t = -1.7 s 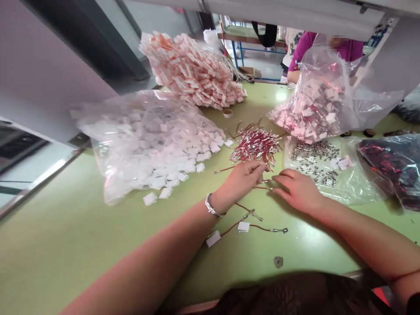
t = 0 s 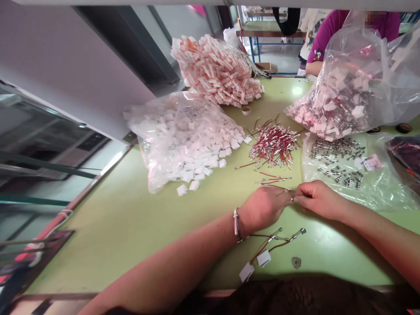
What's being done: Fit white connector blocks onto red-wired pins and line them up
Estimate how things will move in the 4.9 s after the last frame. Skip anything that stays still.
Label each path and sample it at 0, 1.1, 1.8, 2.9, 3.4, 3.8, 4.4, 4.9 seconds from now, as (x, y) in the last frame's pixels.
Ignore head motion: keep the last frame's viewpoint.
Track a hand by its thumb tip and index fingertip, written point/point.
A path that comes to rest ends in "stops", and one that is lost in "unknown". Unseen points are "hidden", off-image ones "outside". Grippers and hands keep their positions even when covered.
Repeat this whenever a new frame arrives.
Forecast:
red wire with metal pins: (289, 196) (280, 204) stops
red wire with metal pins: hidden (272, 164) (288, 181) (273, 217) stops
red wire with metal pins: (247, 164) (247, 164) (247, 164) (247, 162) (285, 176) (288, 179) (289, 181) (275, 202)
left hand: (287, 200)/(288, 205) (275, 161)/(276, 164) (288, 181)/(288, 189) (239, 163)/(243, 167) (286, 177)/(286, 184) (288, 180)/(289, 188) (287, 183)/(288, 189) (281, 175)/(276, 173)
right hand: (295, 199)/(300, 207) (320, 165)/(320, 167) (297, 182)/(289, 186) (321, 168)/(322, 170) (300, 175)/(299, 177) (295, 179)/(294, 185) (294, 182)/(296, 189) (291, 196)/(294, 200)

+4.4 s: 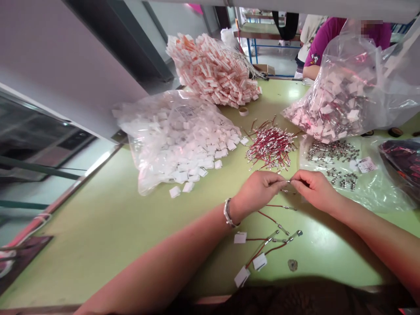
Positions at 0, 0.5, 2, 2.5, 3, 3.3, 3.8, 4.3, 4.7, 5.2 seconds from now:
red wire with metal pins: (286, 182) (272, 204) (276, 206) stops
red wire with metal pins: hidden hidden hidden (278, 172) (262, 155) (281, 175) (288, 192) (278, 202) stops
red wire with metal pins: hidden hidden hidden hidden hidden hidden hidden hidden (271, 165) (286, 179)
left hand: (285, 184)/(286, 191) (278, 176)/(273, 174) (278, 180)/(277, 179) (281, 178)/(279, 177) (265, 158)/(267, 161) (282, 175)/(283, 184) (280, 195)/(280, 201) (272, 172)/(271, 174) (271, 166)/(274, 167) (286, 180)/(284, 191)
right hand: (291, 183)/(293, 190) (288, 197)/(291, 202) (323, 172)/(323, 173) (319, 173)/(321, 173) (318, 164)/(315, 165) (298, 174)/(292, 173) (294, 192)/(296, 200) (304, 176)/(302, 181) (317, 168)/(318, 169) (294, 181)/(293, 184)

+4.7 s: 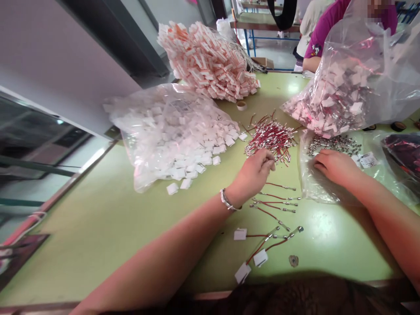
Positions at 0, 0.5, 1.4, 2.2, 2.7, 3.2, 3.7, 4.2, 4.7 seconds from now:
red wire with metal pins: (270, 160) (286, 175) (289, 174) (279, 167) (284, 169) (271, 176) (272, 182) (272, 204) (279, 225)
white connector block: hidden hidden hidden hidden hidden (251, 177) (256, 186) (259, 209) (256, 230)
left hand: (270, 161)/(273, 163) (285, 176)/(284, 187) (277, 210)/(286, 170) (248, 174)/(249, 175) (227, 162)/(227, 163) (252, 180)/(252, 164) (259, 191)/(260, 179) (233, 189)/(236, 181) (213, 167)/(216, 166)
right hand: (317, 163)/(318, 165) (294, 176)/(293, 179) (297, 177)/(296, 180) (284, 168)/(285, 171) (286, 170)/(286, 174) (274, 176)/(274, 181) (272, 183)/(275, 189) (269, 205)/(271, 211) (272, 177)/(273, 180)

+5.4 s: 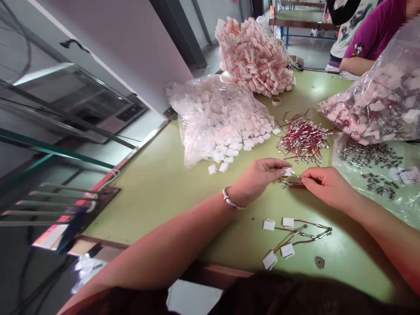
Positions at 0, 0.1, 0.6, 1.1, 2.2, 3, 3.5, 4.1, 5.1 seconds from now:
white connector block: (287, 171) (287, 172) (296, 184) hidden (288, 207) stops
white connector block: hidden hidden hidden hidden (257, 161) (268, 156) (285, 176) (289, 184) (289, 191)
left hand: (287, 172)/(290, 167) (288, 173)/(292, 169) (295, 181)/(297, 181) unknown
right hand: (302, 181)/(303, 190) (301, 183)/(302, 192) (296, 186)/(303, 196) (298, 196)/(299, 203) (308, 175)/(307, 179) (308, 176)/(309, 182) (298, 183)/(302, 192) (296, 189)/(301, 197) (295, 193)/(300, 203)

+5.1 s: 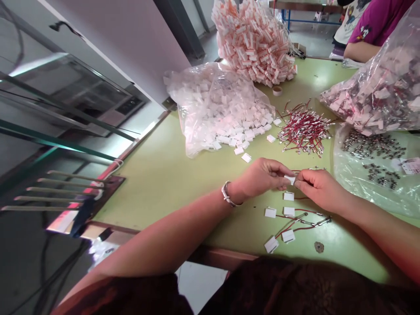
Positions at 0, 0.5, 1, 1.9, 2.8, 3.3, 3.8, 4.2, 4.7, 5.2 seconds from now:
white connector block: (290, 180) (285, 204) stops
white connector block: hidden (244, 155) (268, 154) (280, 166) (280, 197) stops
white connector block: hidden hidden hidden hidden (235, 148) (263, 154) (268, 156) (279, 163) (283, 169) (288, 175)
left hand: (294, 181)/(295, 175) (251, 155)/(244, 155) (270, 158)/(275, 149) (282, 166)/(284, 164) (241, 149)/(234, 153) (260, 156)/(257, 157) (272, 159)/(273, 155) (283, 166)/(285, 160) (288, 172)/(289, 166) (293, 181)/(293, 174)
right hand: (295, 182)/(301, 192) (300, 168)/(300, 170) (304, 165)/(304, 168) (302, 169)/(300, 174) (301, 178)/(301, 183) (309, 163)/(308, 166) (305, 167)/(304, 172) (298, 173)/(301, 183) (299, 179)/(300, 188) (296, 179)/(299, 188)

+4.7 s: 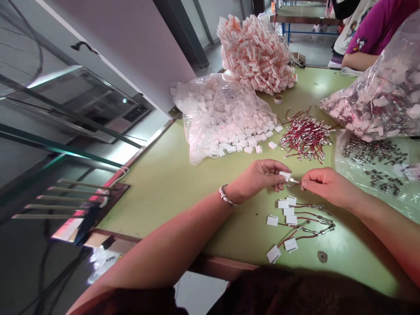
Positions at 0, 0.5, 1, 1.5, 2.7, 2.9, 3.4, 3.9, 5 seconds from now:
white connector block: (285, 176) (290, 182) (290, 209) (292, 212) stops
white connector block: hidden hidden (258, 147) (265, 151) (286, 175) (287, 179) (290, 183) (283, 202) (283, 202)
left hand: (290, 179)/(291, 173) (295, 188)/(295, 181) (259, 152)/(269, 150) (270, 156)/(273, 150) (289, 178)/(291, 173) (290, 183)/(292, 177) (296, 185)/(295, 182) (279, 156)/(283, 153) (294, 159)/(292, 161)
right hand: (301, 186)/(303, 194) (298, 186)/(301, 195) (298, 196)/(300, 201) (306, 176)/(306, 179) (301, 183)/(305, 191) (302, 191)/(305, 198) (298, 187)/(300, 194) (313, 174)/(312, 182) (359, 156)/(357, 159)

